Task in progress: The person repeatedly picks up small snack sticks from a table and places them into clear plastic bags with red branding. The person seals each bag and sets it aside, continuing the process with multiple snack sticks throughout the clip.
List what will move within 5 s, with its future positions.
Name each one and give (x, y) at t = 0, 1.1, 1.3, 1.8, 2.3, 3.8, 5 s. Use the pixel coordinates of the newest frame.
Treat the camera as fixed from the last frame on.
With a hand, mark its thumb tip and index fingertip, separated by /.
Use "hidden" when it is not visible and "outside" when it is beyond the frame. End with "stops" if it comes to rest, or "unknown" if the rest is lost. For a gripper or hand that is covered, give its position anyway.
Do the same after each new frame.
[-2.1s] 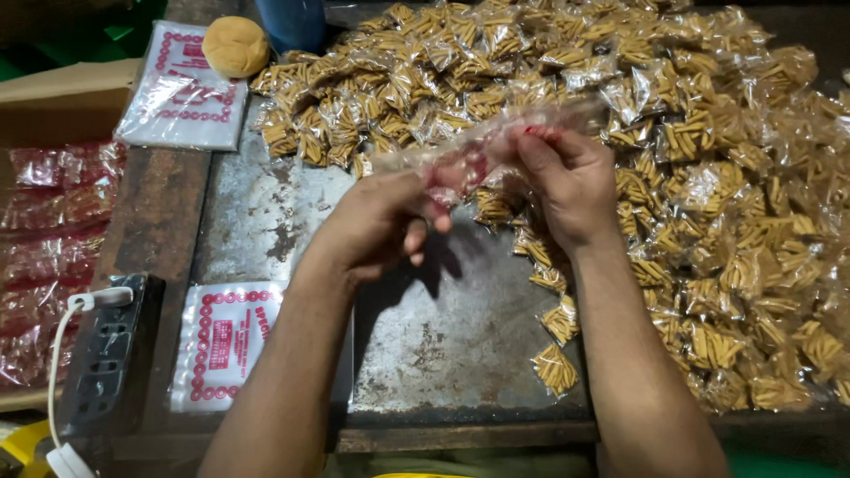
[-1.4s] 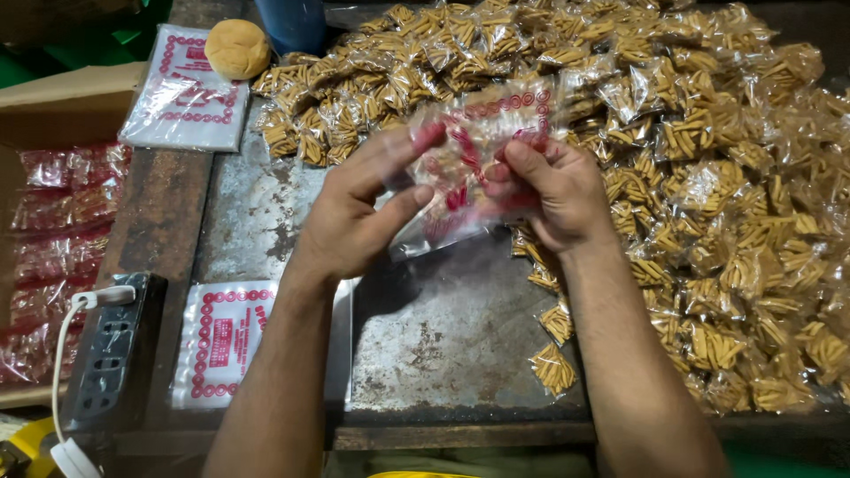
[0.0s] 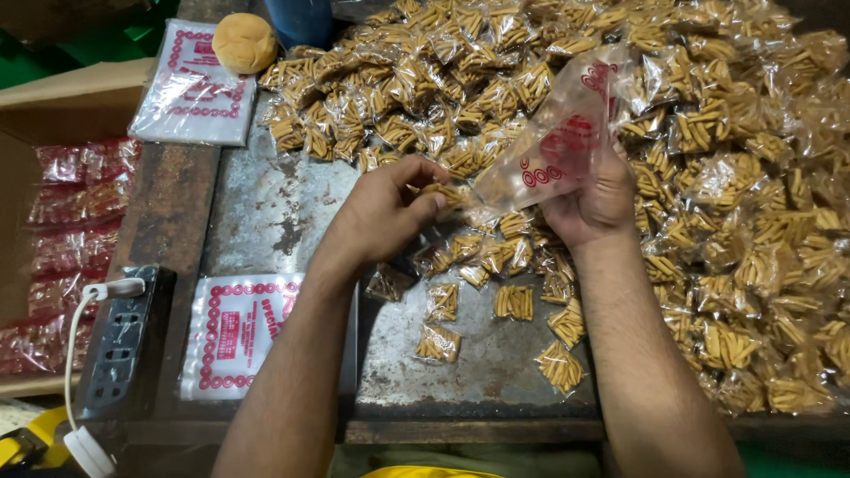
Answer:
clear plastic bag with red print: (555, 141) (516, 137) (519, 139) (512, 136) (498, 143) (513, 141) (493, 155)
bunch of small snack packets: (445, 199) (404, 231) (412, 243) hidden hidden (430, 221) (419, 198)
left hand: (442, 209)/(449, 185) (408, 248)/(403, 207) (408, 262)/(410, 244) (409, 205)/(419, 192) (407, 214)/(412, 206) (426, 272)/(416, 234) (440, 242)/(412, 174)
right hand: (563, 136)/(571, 136) (560, 123)/(543, 108) (566, 121)/(545, 115) (557, 119)/(542, 111) (546, 120)/(532, 124) (546, 124)/(525, 123) (525, 157)/(525, 161)

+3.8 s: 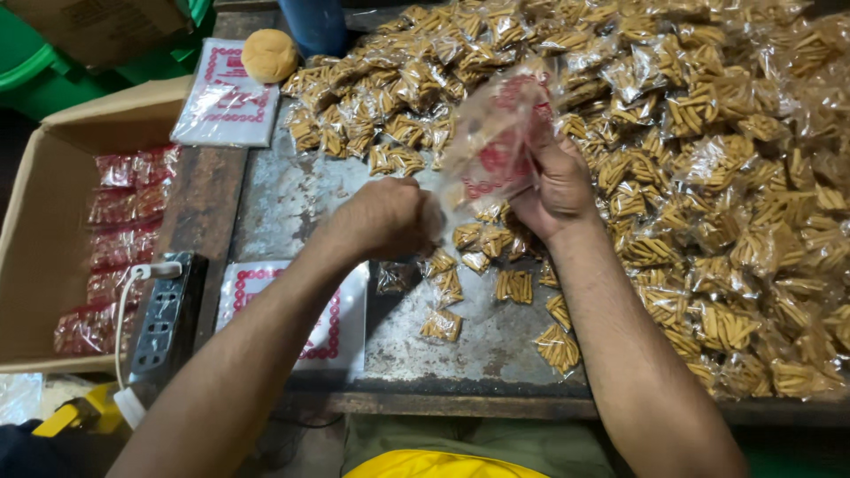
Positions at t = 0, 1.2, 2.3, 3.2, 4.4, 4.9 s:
clear plastic bag with red print: (498, 139) (483, 153) (480, 174) (477, 167) (452, 147) (452, 154)
bunch of small snack packets: (432, 219) (396, 190) (448, 187) (453, 189) (444, 187) (441, 181)
left hand: (427, 268)/(419, 232) (417, 230)/(387, 168) (449, 217)/(440, 171) (451, 223)/(441, 168) (441, 202)/(424, 156) (426, 190)/(431, 182)
right hand: (527, 122)/(510, 122) (512, 155)/(513, 159) (483, 188)/(447, 164) (470, 176)/(464, 166) (413, 208)/(424, 200) (381, 242)/(384, 236)

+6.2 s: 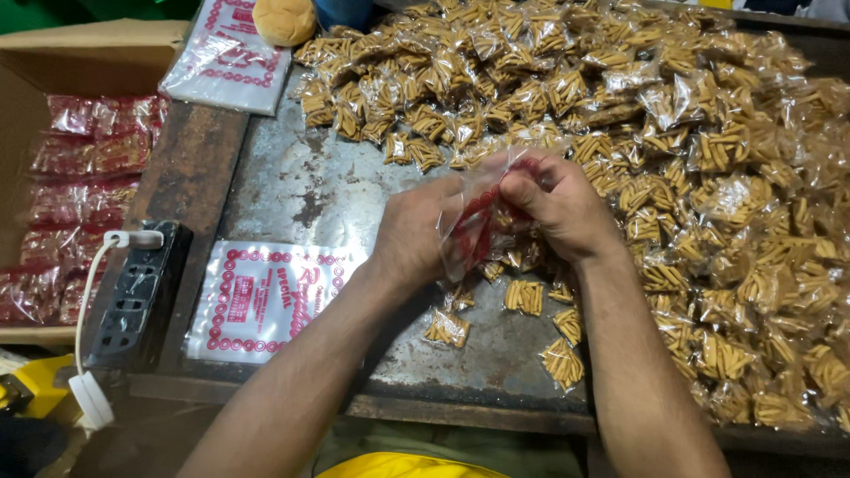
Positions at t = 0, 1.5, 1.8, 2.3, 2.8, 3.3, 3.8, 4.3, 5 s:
clear plastic bag with red print: (489, 206) (490, 200) (491, 194) (487, 185) (510, 149) (518, 140) (518, 139) (504, 149) (502, 148)
bunch of small snack packets: (507, 215) (510, 213) (518, 207) (515, 198) (535, 164) (545, 160) (544, 160) (537, 168) (532, 169)
small packet of snack sticks: (408, 280) (408, 280) (408, 280) (408, 280) (408, 280) (412, 278) (423, 260) (444, 265) (443, 308)
small packet of snack sticks: hidden hidden hidden hidden (441, 262) (441, 262) (441, 262) (443, 266) (435, 311)
left hand: (494, 230)/(477, 221) (501, 236)/(490, 224) (506, 232)/(490, 223) (495, 220)/(480, 210) (422, 212)/(422, 187) (413, 295)/(403, 287) (428, 282)/(419, 280) (431, 292)/(437, 279) (432, 324)/(447, 309)
right hand: (502, 190)/(486, 173) (519, 178)/(491, 188) (531, 166)/(503, 183) (540, 170)/(499, 182) (573, 143)/(529, 152) (583, 135)/(539, 150) (582, 136)/(534, 150) (575, 141)/(528, 155) (569, 141)/(522, 155)

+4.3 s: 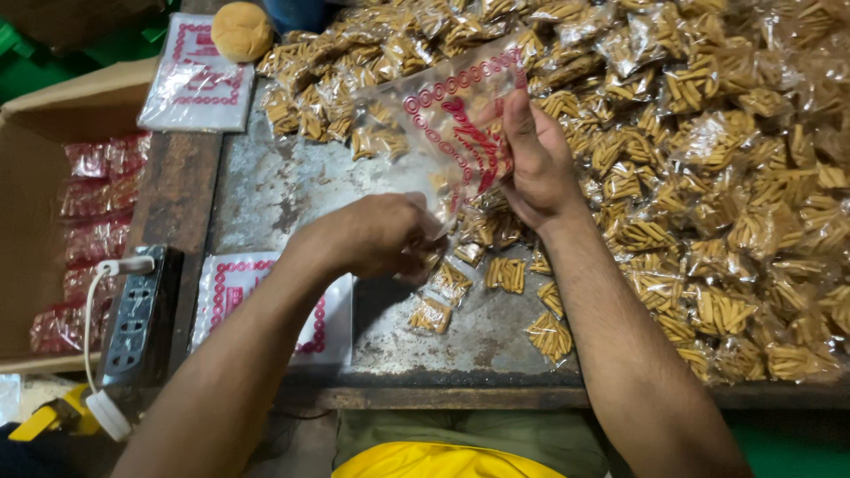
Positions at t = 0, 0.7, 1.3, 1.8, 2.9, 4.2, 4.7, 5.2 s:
clear plastic bag with red print: (454, 129) (451, 128) (448, 129) (446, 132) (461, 129) (432, 176) (434, 182) (462, 173)
small packet of snack sticks: (418, 255) (414, 299) (375, 290) (420, 298) (338, 163) (421, 184) (448, 182) (470, 188)
small packet of snack sticks: (428, 255) (418, 302) (379, 294) (423, 300) (359, 169) (435, 192) hidden hidden
small packet of snack sticks: (429, 315) (429, 315) (429, 315) (427, 308) (343, 185) (426, 207) hidden hidden
left hand: (412, 283)/(415, 270) (407, 316)/(422, 299) (389, 308)/(381, 265) (446, 327)/(424, 282) (384, 210)/(339, 127) (439, 198)/(430, 180) (443, 193)/(427, 211) (434, 202)/(443, 164)
right hand: (519, 108)/(484, 131) (511, 110)/(477, 132) (507, 114)/(473, 139) (504, 115)/(471, 139) (514, 108)/(480, 126) (476, 170)/(426, 166) (451, 236)/(421, 158) (515, 125)/(451, 144)

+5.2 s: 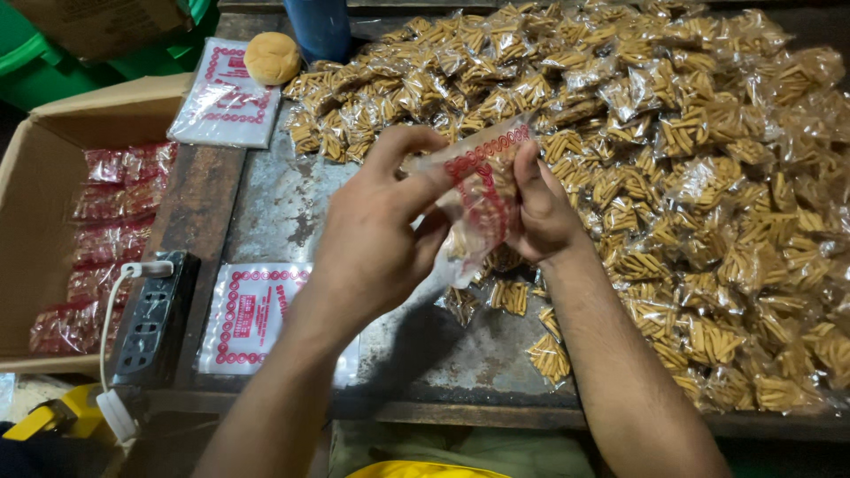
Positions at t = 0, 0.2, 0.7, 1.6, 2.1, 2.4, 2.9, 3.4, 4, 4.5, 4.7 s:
clear plastic bag with red print: (481, 193) (496, 182) (526, 167) (514, 166) (513, 168) (520, 162) (519, 155) (514, 156) (510, 161) stops
small packet of snack sticks: (489, 206) (506, 205) (526, 193) (518, 193) (518, 195) (526, 189) (525, 185) (519, 186) (515, 191) hidden hidden
small packet of snack sticks: (460, 304) (460, 304) (460, 304) (462, 287) (469, 275) (474, 266) (437, 266) (440, 271) (439, 297) (431, 174) (479, 181)
left hand: (457, 216)/(468, 182) (425, 204)/(428, 164) (459, 260)/(450, 248) (478, 302)/(455, 269) (487, 310)/(481, 286) (484, 290)/(467, 278) (432, 289)/(443, 264) (442, 309)/(449, 264) (438, 311)/(431, 290) (459, 230)/(405, 138) (488, 225)/(466, 153)
right hand: (531, 153)/(469, 167) (565, 136)/(468, 135) (584, 117)/(517, 109) (580, 119)/(513, 147) (580, 118)/(512, 148) (588, 116)/(520, 126) (588, 114)/(523, 135) (580, 115)/(517, 138) (576, 115)/(500, 133) (567, 120)/(486, 142) (568, 120)/(479, 136)

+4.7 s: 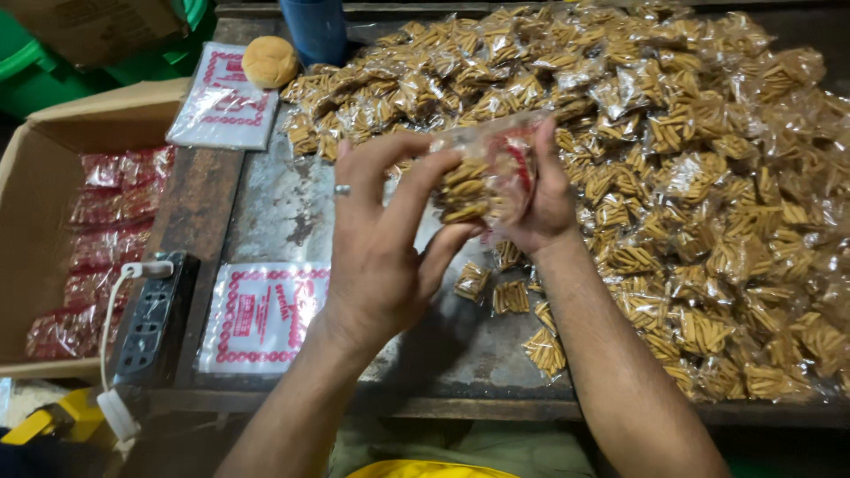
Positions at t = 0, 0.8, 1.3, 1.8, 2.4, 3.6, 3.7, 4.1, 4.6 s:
clear plastic bag with red print: (494, 173) (482, 186) (477, 208) (473, 208) (517, 163) (505, 171) stops
small packet of snack sticks: (464, 190) (479, 204) (487, 214) (479, 221) (512, 198) (500, 206) stops
small packet of snack sticks: (471, 280) (471, 280) hidden hidden (472, 261) hidden hidden (448, 260) (445, 265)
left hand: (474, 232)/(453, 163) (471, 240)/(465, 181) (466, 267)/(482, 218) (452, 228)/(459, 219) (462, 276)/(478, 286) (482, 266)/(470, 253) (493, 265)/(481, 242) (460, 281)/(442, 278) (461, 272)/(433, 241)
right hand: (553, 129)/(468, 145) (526, 141)/(488, 156) (510, 151)/(486, 172) (518, 148)/(473, 179) (585, 122)/(513, 112) (571, 127)/(495, 127) (572, 126)/(491, 126) (585, 125)/(505, 111) (577, 125)/(500, 121)

